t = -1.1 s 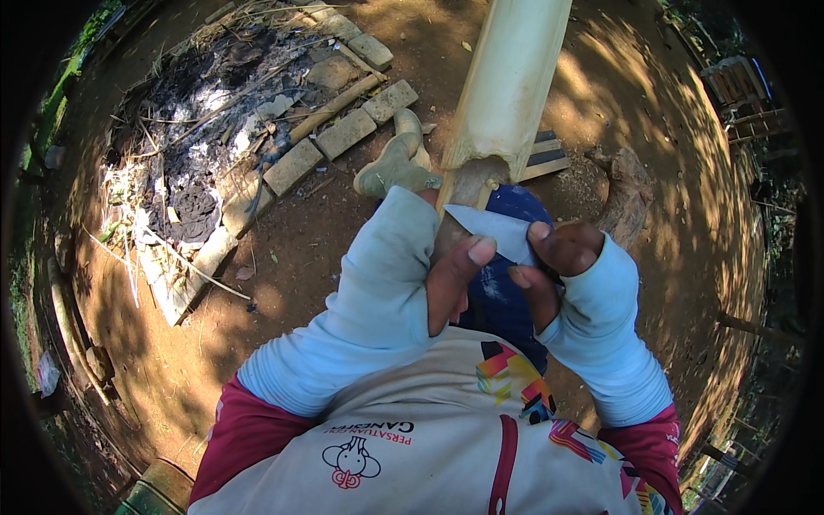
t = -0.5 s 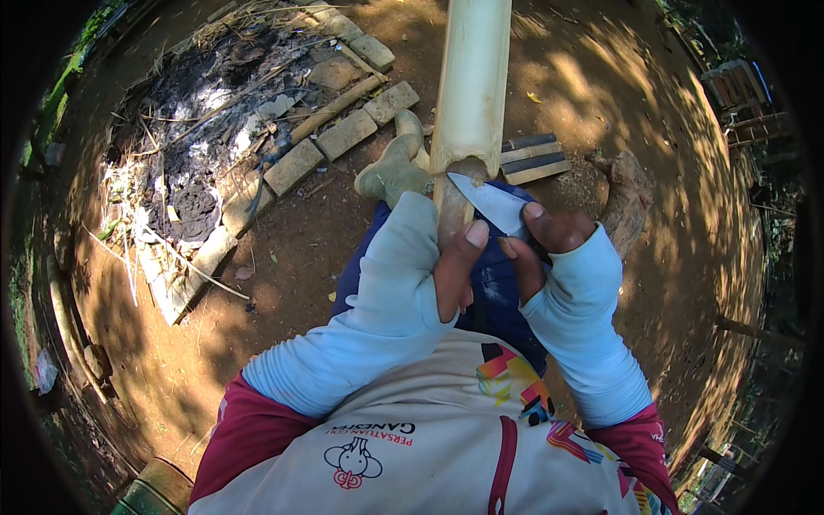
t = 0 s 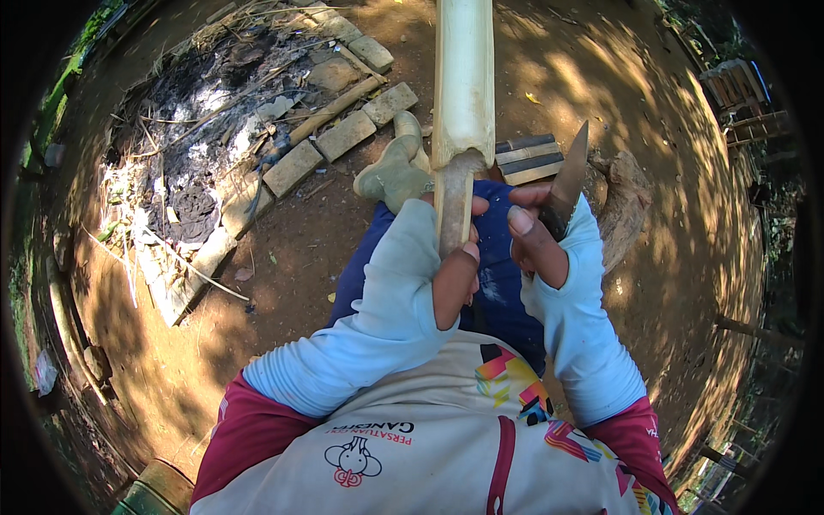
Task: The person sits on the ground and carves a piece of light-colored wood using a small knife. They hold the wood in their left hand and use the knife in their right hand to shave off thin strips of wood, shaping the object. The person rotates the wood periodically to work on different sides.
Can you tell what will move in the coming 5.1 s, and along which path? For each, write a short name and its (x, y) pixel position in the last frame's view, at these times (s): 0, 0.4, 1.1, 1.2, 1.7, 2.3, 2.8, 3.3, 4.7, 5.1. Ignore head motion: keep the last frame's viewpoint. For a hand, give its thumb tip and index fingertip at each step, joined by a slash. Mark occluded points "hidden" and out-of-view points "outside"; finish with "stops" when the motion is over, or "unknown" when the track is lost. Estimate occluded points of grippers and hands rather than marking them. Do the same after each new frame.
carved bamboo scoop: (461, 147) (469, 148) (467, 144) (468, 144) (480, 146) (504, 160) (511, 162) (508, 166) (501, 186) (469, 167)
small knife: (564, 193) (542, 186) (522, 207) (509, 219) (483, 262) (493, 264) (499, 266) (499, 265) (499, 245) (499, 237)
left hand: (468, 244)/(471, 203) (468, 253)/(473, 196) (470, 259)/(470, 208) (472, 260)/(471, 205) (480, 280)/(475, 211) (501, 282)/(470, 184) (511, 287)/(472, 185) (512, 288)/(470, 170) (496, 261)/(485, 224) (486, 248)/(458, 215)
right hand: (513, 210)/(518, 194) (528, 203)/(520, 178) (519, 229)/(510, 205) (516, 242)/(510, 212) (495, 289)/(504, 258) (501, 293)/(511, 262) (502, 296)/(512, 265) (501, 296)/(513, 266) (501, 273)/(512, 245) (493, 263)/(512, 232)

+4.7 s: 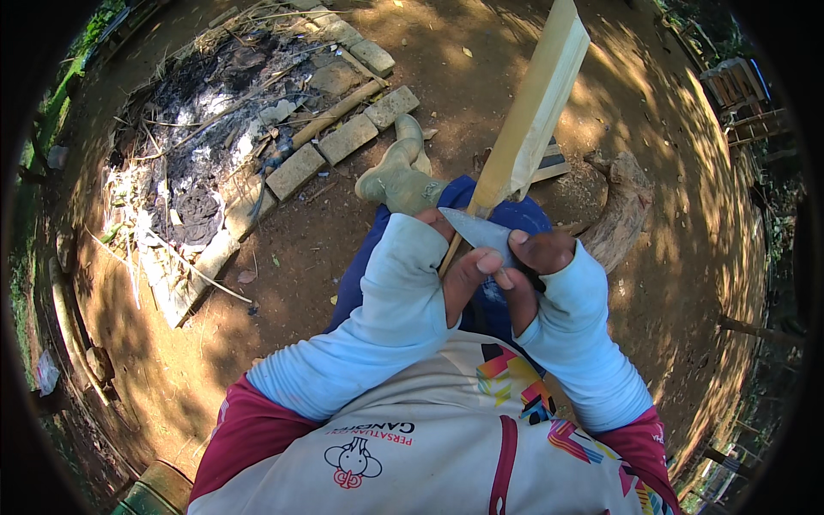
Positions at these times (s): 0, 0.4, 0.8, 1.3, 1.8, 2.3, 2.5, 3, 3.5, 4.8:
carved bamboo scoop: (498, 184) (468, 166) (395, 138) (416, 255) (494, 285) (474, 313) (473, 322) (489, 330) (474, 330) (471, 329)
small knife: (497, 242) (498, 235) (524, 252) (622, 190) (630, 158) (502, 287) (502, 295) (546, 240) (501, 304) (489, 298)
left hand: (494, 258)/(483, 222) (484, 245)/(457, 214) (437, 194)/(447, 167) (428, 239)/(464, 191) (507, 298)/(517, 244) (484, 325)/(504, 264) (484, 336)/(506, 282) (509, 350)/(513, 303) (483, 349)/(497, 275) (478, 350)/(493, 306)
right hand: (500, 271)/(510, 243) (492, 261)/(510, 230) (486, 275)/(496, 256) (599, 193)/(575, 191) (637, 159)/(616, 131) (520, 314)/(520, 281) (523, 319)/(520, 290) (551, 277)/(561, 249) (511, 333)/(516, 297) (503, 317)/(503, 287)

